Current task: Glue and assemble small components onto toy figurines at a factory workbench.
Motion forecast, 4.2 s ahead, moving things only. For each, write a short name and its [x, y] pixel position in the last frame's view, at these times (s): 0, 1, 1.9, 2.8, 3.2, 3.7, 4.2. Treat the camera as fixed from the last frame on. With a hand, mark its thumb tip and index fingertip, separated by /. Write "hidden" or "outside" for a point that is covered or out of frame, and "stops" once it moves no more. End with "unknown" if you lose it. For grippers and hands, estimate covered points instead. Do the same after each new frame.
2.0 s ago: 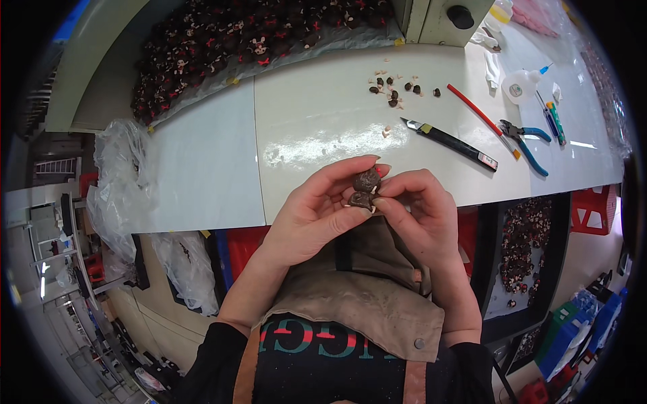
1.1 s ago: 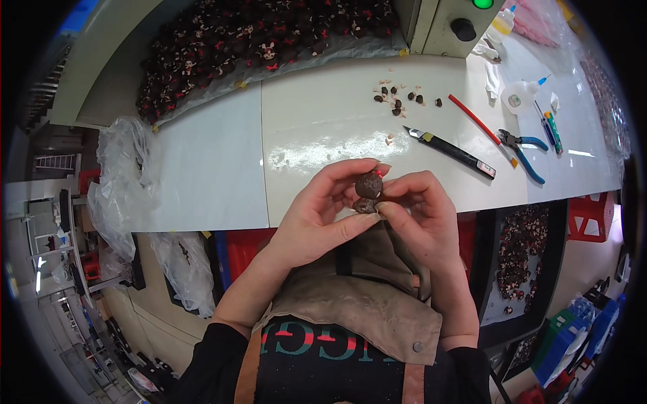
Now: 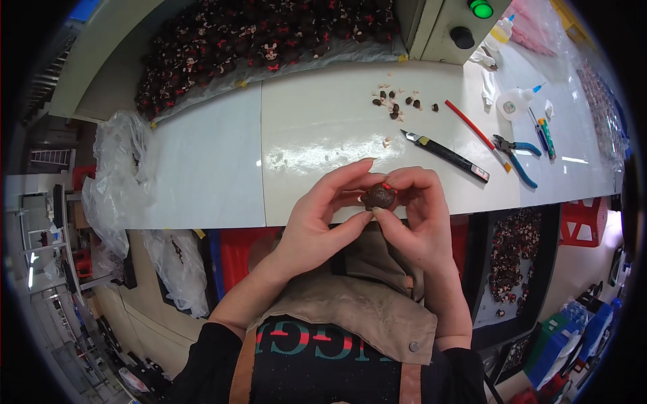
brown doll figurine with red bow: hidden hidden [373, 183] [368, 188] [368, 193] [376, 195] [378, 195]
left hand: [366, 217]/[367, 161] [221, 25]/[214, 7] [359, 191]/[368, 154] [354, 188]/[365, 160] [355, 188]/[366, 166] [361, 180]/[366, 177] [361, 178]/[367, 178]
right hand: [379, 215]/[393, 181] [508, 272]/[509, 271] [390, 206]/[398, 166] [383, 209]/[385, 182] [382, 209]/[385, 188] [388, 206]/[390, 185] [389, 205]/[390, 185]

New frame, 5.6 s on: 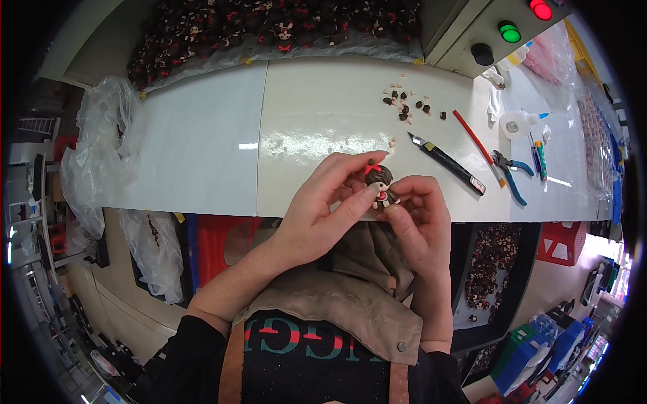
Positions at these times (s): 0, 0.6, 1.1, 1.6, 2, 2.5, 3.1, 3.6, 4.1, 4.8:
brown doll figurine with red bow: [380, 187] [376, 187] [374, 189] [375, 186] [374, 187] [374, 188] [380, 191] [350, 187] [357, 202] [341, 211]
white glue bottle with blue nozzle: [516, 124] [516, 124] [516, 124] [516, 124] [516, 124] [516, 124] [516, 124] [516, 124] [526, 127] [469, 237]
left hand: [364, 192]/[375, 156] [370, 189]/[382, 164] [369, 191]/[384, 171] [368, 191]/[386, 162] [370, 204]/[386, 159] [359, 198]/[387, 168] [371, 205]/[395, 174] [345, 184]/[362, 165] [345, 202]/[365, 170] [336, 211]/[360, 191]
right hand: [387, 207]/[397, 184] [391, 195]/[394, 177] [381, 198]/[388, 184] [383, 199]/[393, 174] [384, 199]/[390, 173] [382, 201]/[390, 175] [388, 203]/[395, 177] [546, 173]/[557, 167] [515, 126]/[518, 123] [457, 249]/[471, 220]

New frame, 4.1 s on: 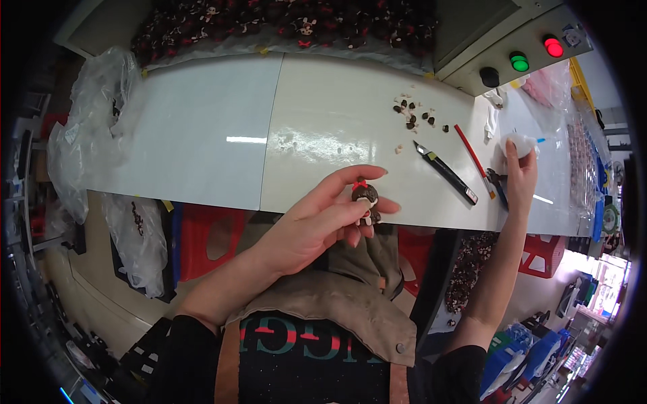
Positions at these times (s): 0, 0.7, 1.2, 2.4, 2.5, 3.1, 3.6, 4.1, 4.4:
brown doll figurine with red bow: [366, 202] [349, 210] [346, 208] [344, 208] [344, 207] [343, 196] [388, 190] [388, 193] [392, 197]
white glue bottle with blue nozzle: [520, 146] [469, 240] [434, 239] [423, 232] [423, 231] [474, 213] [516, 137] [516, 145] [516, 145]
left hand: [357, 201]/[375, 172] [345, 210]/[369, 191] [346, 201]/[359, 191] [341, 200]/[357, 188] [342, 200]/[358, 189] [342, 189]/[364, 174] [394, 211]/[402, 160] [390, 219]/[396, 158] [394, 220]/[395, 156]
right hand: [509, 145]/[511, 142] [453, 252]/[468, 226] [412, 265]/[434, 231] [410, 249]/[435, 224] [412, 249]/[437, 223] [452, 227]/[467, 201] [506, 132]/[516, 134] [515, 164]/[536, 157] [386, 209]/[401, 172]

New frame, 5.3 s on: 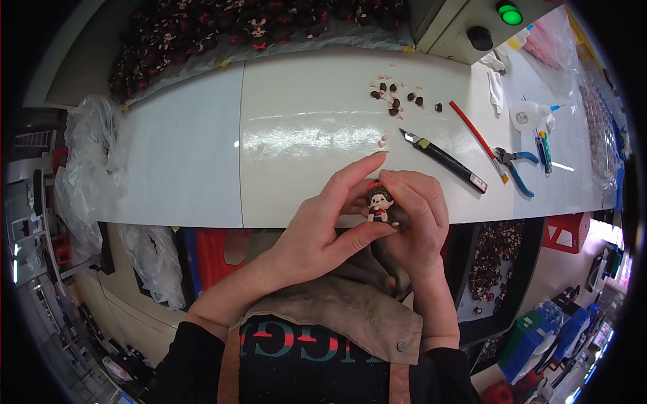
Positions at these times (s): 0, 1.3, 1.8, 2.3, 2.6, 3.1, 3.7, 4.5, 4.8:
brown doll figurine with red bow: [380, 204] [379, 197] [394, 199] [386, 201] [388, 197] [379, 183] stops
left hand: [384, 231]/[375, 156] [381, 226]/[371, 155] [375, 223]/[375, 155] [361, 208]/[375, 155] [362, 201]/[377, 158] [357, 189]/[375, 156] [357, 198]/[370, 153] unknown
right hand: [385, 206]/[386, 175] [375, 203]/[387, 170] [370, 206]/[399, 182] [368, 205]/[395, 185] [369, 202]/[392, 178] [378, 204]/[394, 184] [375, 205]/[394, 188] [378, 203]/[396, 194] [377, 204]/[393, 197]

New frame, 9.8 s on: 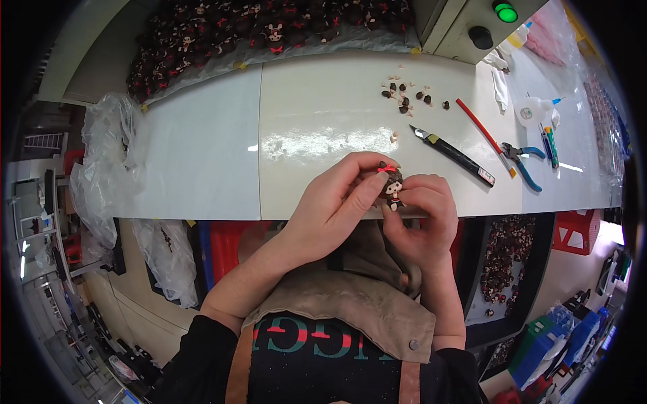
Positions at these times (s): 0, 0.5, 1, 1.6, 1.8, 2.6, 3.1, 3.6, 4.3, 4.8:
brown doll figurine with red bow: [391, 187] [473, 262] hidden hidden hidden hidden hidden hidden hidden hidden
left hand: [375, 179]/[388, 164] [286, 53]/[298, 52] outside [365, 182]/[374, 165] [364, 171]/[378, 167] [353, 160]/[384, 169] [358, 159]/[384, 168] [359, 175]/[378, 164] [358, 170]/[379, 166] [349, 168]/[382, 163]
right hand: [389, 203]/[403, 195] [475, 271]/[479, 262] [492, 270]/[496, 267] [380, 210]/[394, 179] [380, 211]/[394, 186] [383, 213]/[394, 193] [384, 213]/[399, 193] [378, 209]/[392, 192] [373, 209]/[386, 192] [372, 210]/[383, 195]

